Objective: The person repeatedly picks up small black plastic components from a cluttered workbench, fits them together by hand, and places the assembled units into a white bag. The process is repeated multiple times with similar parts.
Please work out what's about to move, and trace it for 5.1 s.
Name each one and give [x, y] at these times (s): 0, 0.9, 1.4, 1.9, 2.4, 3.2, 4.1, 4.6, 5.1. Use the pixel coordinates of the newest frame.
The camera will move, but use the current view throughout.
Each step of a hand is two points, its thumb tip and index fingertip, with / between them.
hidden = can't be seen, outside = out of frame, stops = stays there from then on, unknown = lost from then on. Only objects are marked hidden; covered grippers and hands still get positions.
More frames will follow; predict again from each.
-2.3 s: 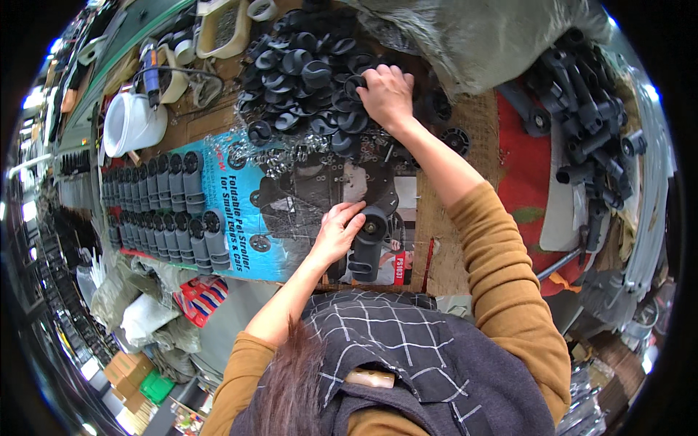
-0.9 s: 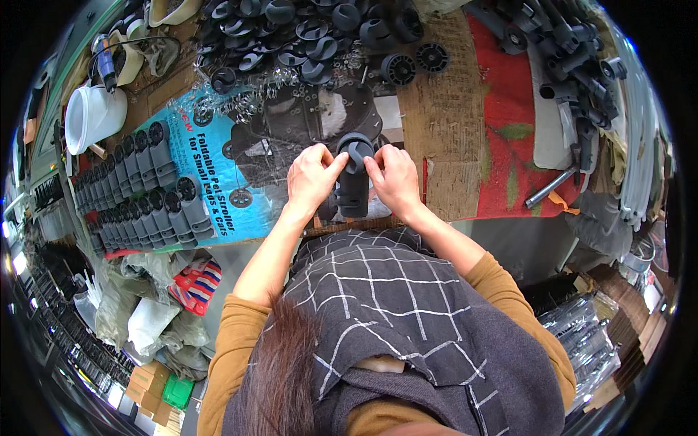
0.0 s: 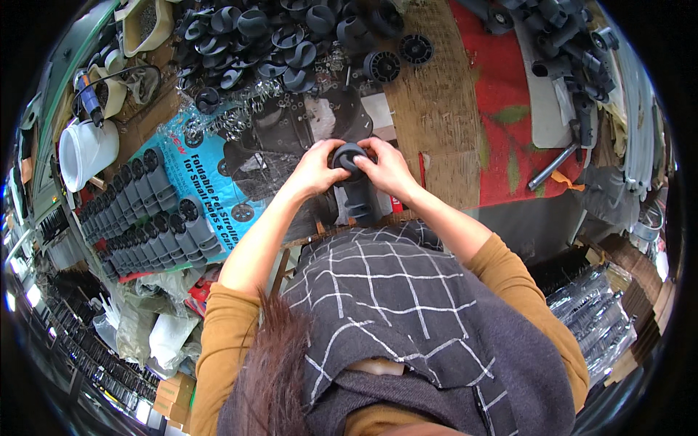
dark grey plastic joint housing: [356, 187] [348, 169] [370, 183] [392, 159] [448, 151] stops
round black ridged cap: [349, 158] [346, 132] [379, 148] [402, 126] [451, 129] stops
dark grey plastic joint housing: [486, 13] [486, 13] [486, 13] [486, 13] [486, 13] [347, 176] [357, 177] [358, 177] [355, 183]
left hand: [347, 174]/[342, 145] [276, 115]/[328, 112] [321, 120]/[353, 118] [355, 91]/[390, 105] [321, 128]/[329, 129] [344, 157]/[328, 129] [328, 165]/[317, 148] [332, 163]/[323, 140] [336, 171]/[330, 142]
right hand: [358, 160]/[362, 143] [345, 194]/[349, 164] [367, 141]/[381, 148] [376, 176]/[409, 128] [476, 81]/[494, 78] [336, 39]/[337, 31] [347, 157]/[362, 152] [342, 151]/[349, 139] [348, 157]/[346, 137]

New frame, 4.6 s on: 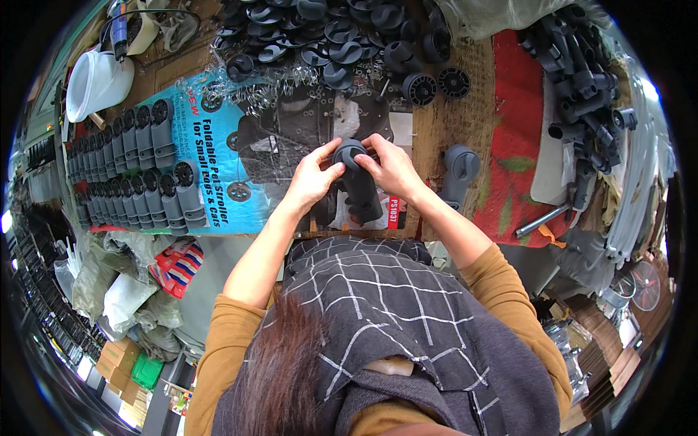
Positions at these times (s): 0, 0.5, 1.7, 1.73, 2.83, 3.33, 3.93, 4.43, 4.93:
dark grey plastic joint housing: [457, 178] [457, 178] [457, 178] [457, 178] [457, 178] [436, 237] [409, 265] hidden hidden
dark grey plastic joint housing: [359, 185] [355, 190] [344, 178] [342, 178] [361, 181] [367, 189] [407, 254] hidden hidden
round black ridged cap: [351, 155] [353, 162] [361, 155] [360, 156] [408, 164] [422, 178] hidden hidden hidden
left hand: [343, 165]/[339, 141] [345, 174]/[344, 145] [306, 122]/[348, 131] [303, 123]/[345, 130] [393, 210]/[379, 147] [402, 212]/[400, 161] [395, 232]/[399, 221] [400, 215]/[404, 207] [371, 171]/[373, 162]
right hand: [356, 157]/[365, 147] [360, 165]/[362, 144] [348, 217]/[352, 188] [349, 216]/[353, 187] [415, 193]/[425, 181] [441, 248]/[430, 215] [401, 264]/[406, 268] [452, 234]/[450, 232] [552, 114]/[559, 127]

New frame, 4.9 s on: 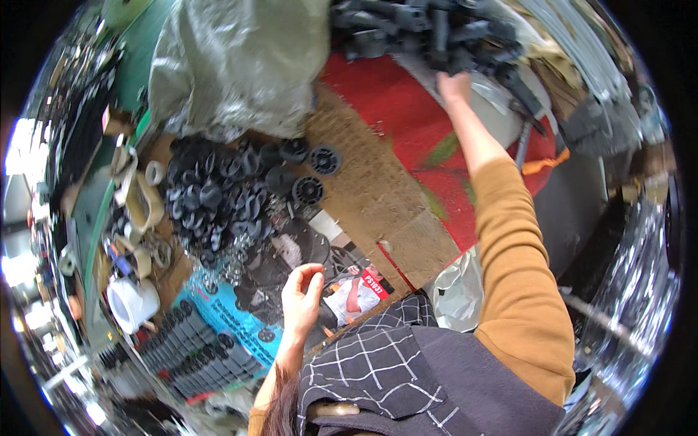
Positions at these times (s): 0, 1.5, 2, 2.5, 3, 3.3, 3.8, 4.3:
dark grey plastic joint housing: hidden [324, 290] [326, 287] [334, 289] [312, 280] [290, 291] [298, 305] [329, 282]
round black ridged cap: hidden [301, 264] [316, 264] [324, 269] [302, 261] [286, 262] [299, 271] [328, 249]
left hand: [320, 276]/[319, 268] [289, 268]/[289, 265] [314, 274]/[305, 261] [323, 280]/[314, 259] [285, 262]/[285, 258] [256, 268]/[278, 254] [261, 269]/[287, 257] [286, 236]/[319, 231]
right hand: [436, 72]/[455, 71] [308, 263]/[317, 260] [324, 265]/[326, 251] [325, 268]/[326, 254] [318, 295]/[328, 263] [300, 297]/[302, 284] [297, 280]/[312, 257] [326, 291]/[335, 230]

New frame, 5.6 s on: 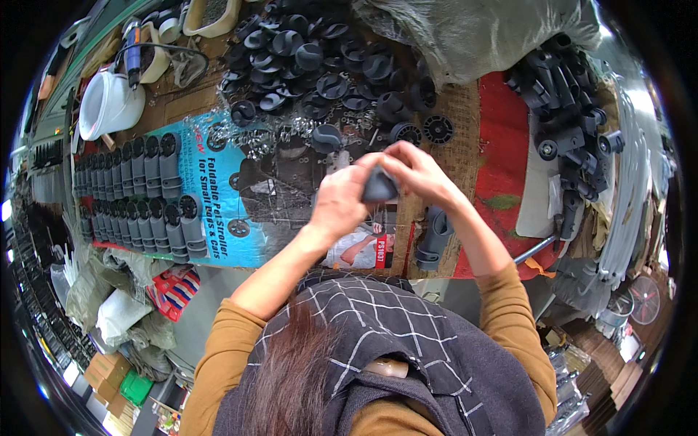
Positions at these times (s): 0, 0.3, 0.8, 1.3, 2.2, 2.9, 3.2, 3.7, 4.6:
dark grey plastic joint housing: [380, 185] [336, 226] [327, 239] [327, 239] [332, 234] [337, 250] [336, 247] [347, 233] [357, 326]
round black ridged cap: [325, 137] [325, 137] [312, 150] [337, 204] [337, 200] [338, 219] [339, 219] [341, 194] [360, 259]
left hand: [382, 204]/[378, 158] [345, 212]/[328, 188] [315, 166]/[300, 155] [330, 210]/[324, 203] [327, 204]/[326, 185] [331, 223]/[331, 201] [329, 224]/[333, 201] [341, 201]/[324, 177] [322, 209]/[355, 218]
right hand: [381, 163]/[386, 159] [335, 129]/[341, 127] [322, 142]/[328, 143] [349, 204]/[360, 204] [342, 205]/[351, 191] [341, 220]/[347, 204] [343, 217]/[350, 205] [328, 242]/[355, 214] [359, 280]/[385, 255]

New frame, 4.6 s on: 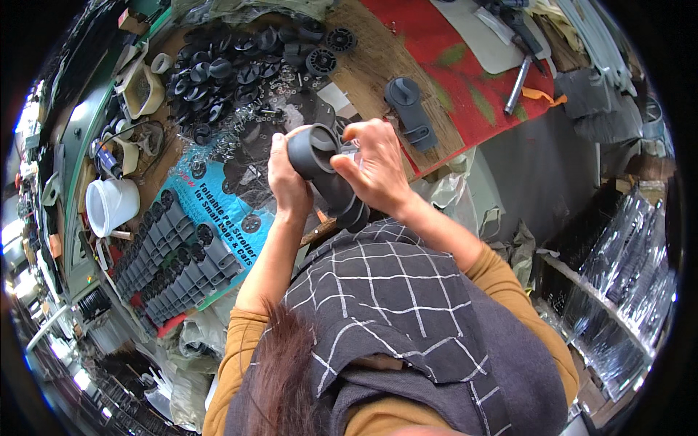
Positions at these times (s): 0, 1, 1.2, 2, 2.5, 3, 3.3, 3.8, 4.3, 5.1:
dark grey plastic joint housing: [411, 113] [409, 109] [408, 122] [448, 233] hidden hidden hidden hidden hidden hidden
dark grey plastic joint housing: [329, 181] [350, 156] [358, 158] [451, 215] hidden hidden hidden hidden hidden hidden
round black ridged cap: [323, 147] [348, 115] [354, 119] hidden hidden hidden hidden hidden hidden hidden
white woven bag: [453, 191] [453, 191] [453, 191] [453, 191] [458, 210] [477, 199] [460, 199] [464, 215] [444, 219] [470, 203]
left hand: [274, 137]/[308, 130] [356, 153]/[327, 118] [358, 155]/[331, 121] [425, 215]/[416, 205] [433, 215]/[415, 198] [409, 180]/[402, 171] [405, 182]/[395, 171] [423, 194]/[418, 184] [423, 205]/[417, 199] [320, 137]/[321, 134]
right hand: [331, 162]/[350, 136] [397, 115]/[428, 99] [402, 132]/[404, 122] [441, 232]/[451, 234] [459, 245]/[469, 257] [488, 248]/[491, 251] [456, 230]/[488, 225] [498, 248]/[497, 245] [460, 242]/[484, 240] outside

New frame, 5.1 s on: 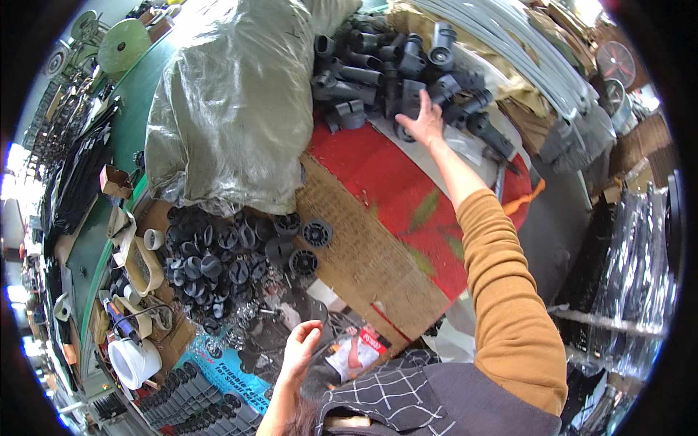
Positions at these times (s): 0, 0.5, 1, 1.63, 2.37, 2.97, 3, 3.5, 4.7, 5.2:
dark grey plastic joint housing: [410, 109] [375, 214] [375, 214] [332, 212] [315, 360] [297, 391] [297, 391] [297, 391] [308, 378] [312, 375]
round black ridged cap: hidden hidden hidden hidden hidden [300, 346] [302, 349] [308, 345] [319, 346] [318, 344]
bunch of dark grey joint housings: [360, 89] [365, 92] [378, 143] [377, 170] stops
left hand: [317, 329]/[318, 323] [343, 85]/[329, 74] [369, 129]/[360, 104] [290, 320]/[286, 311] [309, 345]/[297, 332] [299, 357]/[291, 346] [306, 359]/[295, 347] [309, 355]/[296, 346] [317, 356]/[307, 336] [325, 356]/[309, 340]
right hand: [397, 120]/[422, 91] [400, 95]/[407, 75] [383, 111]/[381, 88] [332, 232]/[337, 197] [276, 286]/[275, 281] [304, 339]/[302, 334] [308, 344]/[306, 337] [317, 346]/[326, 341] [322, 345]/[319, 329] [319, 345]/[321, 332]

